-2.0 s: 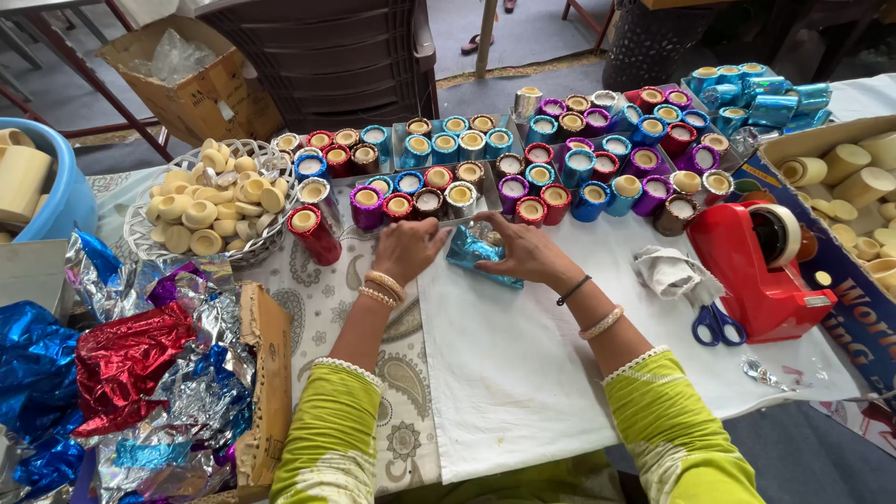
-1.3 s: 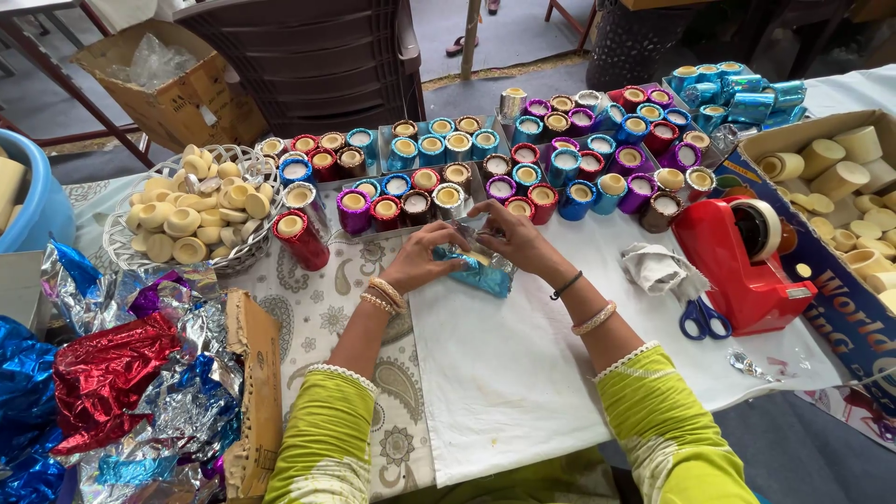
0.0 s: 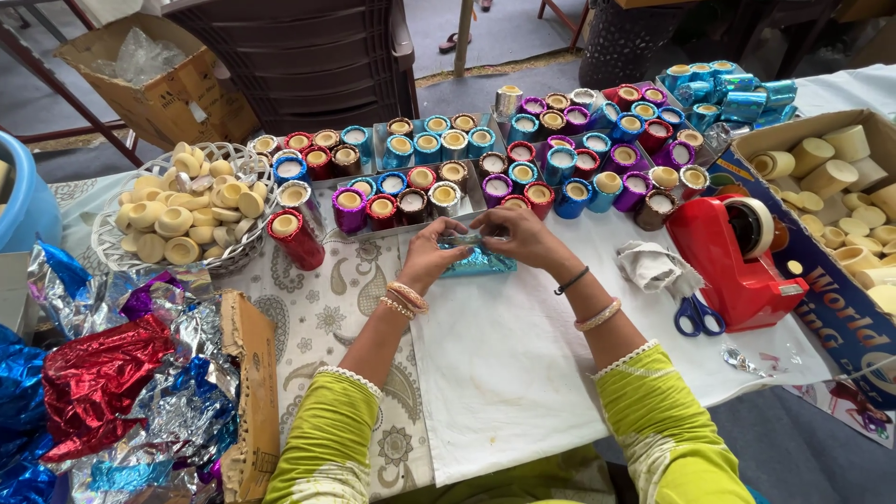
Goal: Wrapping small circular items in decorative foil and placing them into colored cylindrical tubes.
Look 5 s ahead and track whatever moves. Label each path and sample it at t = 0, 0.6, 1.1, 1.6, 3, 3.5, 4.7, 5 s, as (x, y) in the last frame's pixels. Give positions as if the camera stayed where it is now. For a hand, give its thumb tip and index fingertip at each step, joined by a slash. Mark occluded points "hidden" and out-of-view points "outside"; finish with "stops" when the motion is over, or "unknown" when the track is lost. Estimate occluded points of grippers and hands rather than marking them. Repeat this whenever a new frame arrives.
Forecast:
left hand: (472, 252)/(464, 233) (470, 250)/(463, 234) (473, 250)/(467, 239) (472, 250)/(466, 235) (467, 254)/(459, 246) (462, 267)/(461, 254) stops
right hand: (482, 242)/(473, 226) (478, 230)/(476, 219) (481, 241)/(471, 230) (474, 235)/(473, 228) (475, 254)/(474, 242) (475, 257)/(475, 249) (495, 244)/(487, 230) (504, 239)/(501, 231)

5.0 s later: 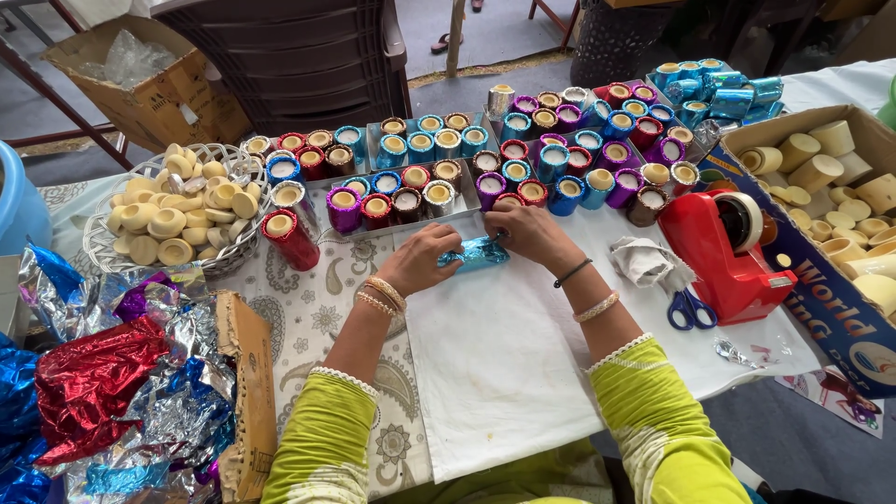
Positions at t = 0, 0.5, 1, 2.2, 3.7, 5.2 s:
left hand: (461, 265)/(457, 254) (462, 266)/(460, 253) (465, 271)/(463, 246) (464, 258)/(462, 239) (462, 258)/(459, 239) (470, 250)/(461, 220)
right hand: (500, 239)/(496, 231) (479, 255)/(473, 244) (482, 251)/(486, 247) (806, 236)/(813, 245) (779, 294)/(778, 297) (475, 239)/(471, 216)

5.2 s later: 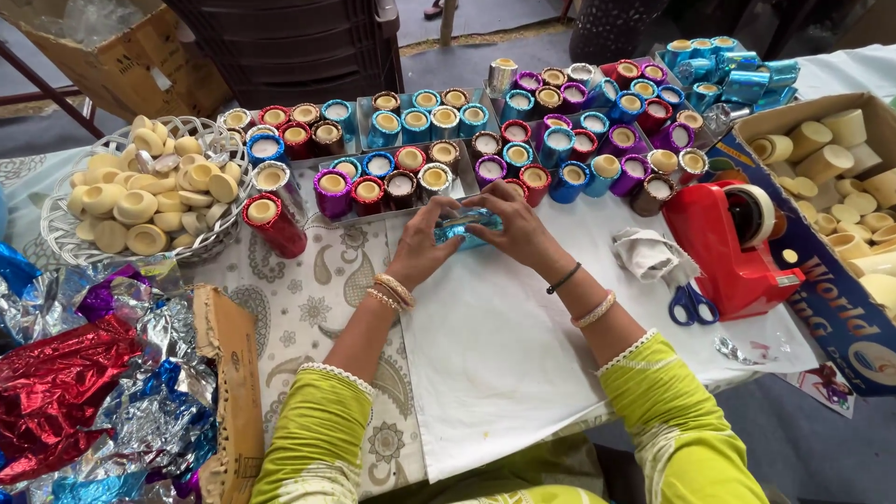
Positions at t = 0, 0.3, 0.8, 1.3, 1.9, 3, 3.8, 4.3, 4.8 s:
left hand: (463, 240)/(455, 209) (464, 240)/(452, 204) (462, 234)/(456, 213) (461, 236)/(458, 226) stops
right hand: (469, 229)/(465, 205) (472, 224)/(471, 214) (471, 227)/(470, 221) (476, 238)/(474, 230) (480, 226)/(473, 216) (481, 219)/(475, 215) (477, 227)/(470, 209) (478, 222)/(471, 200) (485, 205)/(474, 197)

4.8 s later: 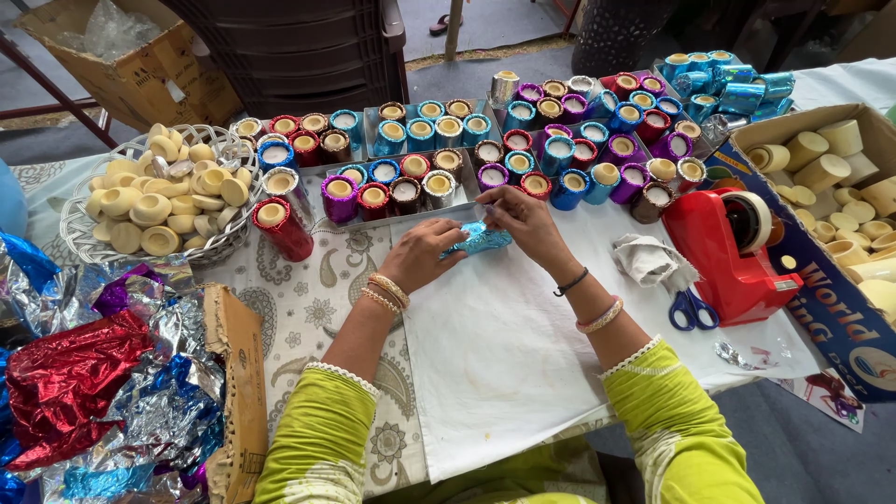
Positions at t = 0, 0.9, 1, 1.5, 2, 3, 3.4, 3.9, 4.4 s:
left hand: (463, 257)/(464, 237) (463, 256)/(464, 236) (463, 256)/(466, 236) (463, 255)/(466, 235) (462, 256)/(464, 240) (462, 219)/(466, 214) (460, 220)/(459, 218) (466, 230)/(459, 226) (466, 232)/(461, 227)
right hand: (490, 210)/(479, 202) (480, 228)/(476, 215) (481, 227)/(476, 215) (481, 213)/(481, 201) (475, 225)/(480, 204) (477, 235)/(474, 205) (481, 226)/(479, 206) stops

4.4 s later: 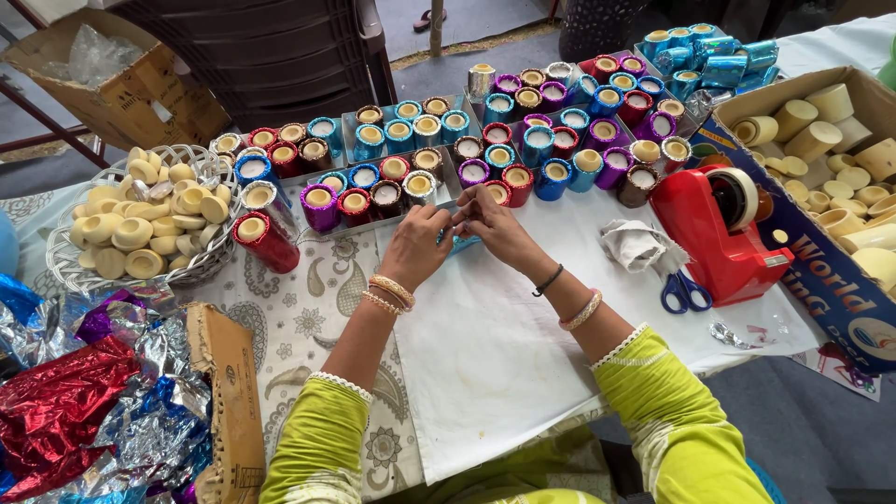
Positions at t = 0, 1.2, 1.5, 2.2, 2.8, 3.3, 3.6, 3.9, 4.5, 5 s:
blue foil-wrapped cylinder: (461, 238) (459, 234) (465, 230) (464, 233) (447, 200) (444, 219) (447, 233) (450, 237) stops
left hand: (451, 231)/(446, 227) (453, 236)/(446, 214) (451, 235)/(450, 226) (452, 230)/(442, 210) (450, 226)/(430, 192) (461, 242)/(433, 196) (452, 255)/(440, 207) (450, 248)/(448, 216) (450, 231)/(445, 222) (442, 226)/(428, 218)
right hand: (466, 217)/(460, 203) (451, 226)/(463, 214) (469, 207)/(469, 202) (490, 207)/(478, 202) (485, 187)/(495, 175) (457, 236)/(457, 200) (458, 246)/(456, 214) (462, 254)/(456, 218) (458, 242)/(458, 213) (456, 236)/(468, 211)

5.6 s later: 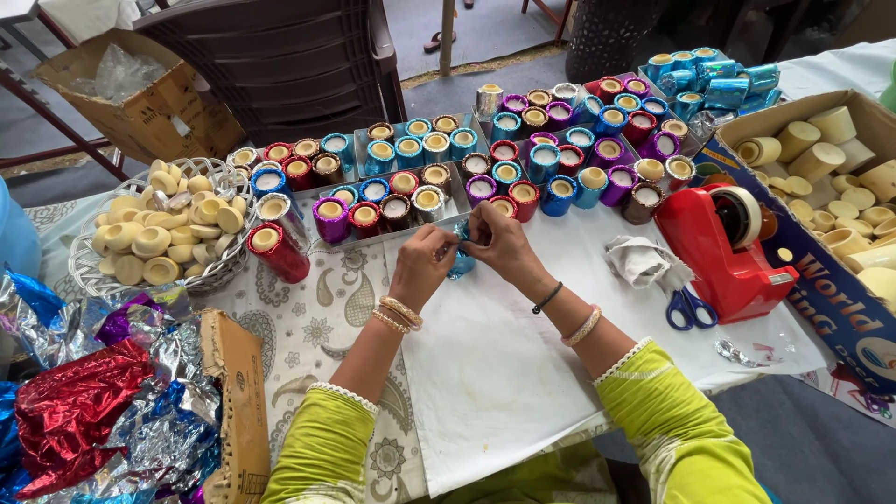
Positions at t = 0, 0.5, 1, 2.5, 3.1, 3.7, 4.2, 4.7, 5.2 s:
left hand: (455, 245)/(453, 240) (454, 248)/(458, 238) (451, 243)/(445, 227) (454, 249)/(451, 229) (455, 249)/(451, 235) (458, 252)/(446, 223) (458, 253)/(450, 217) stops
right hand: (461, 246)/(476, 228) (468, 240)/(473, 222) (465, 242)/(464, 211) (469, 240)/(455, 223) (465, 229)/(456, 222) (464, 241)/(461, 228) stops

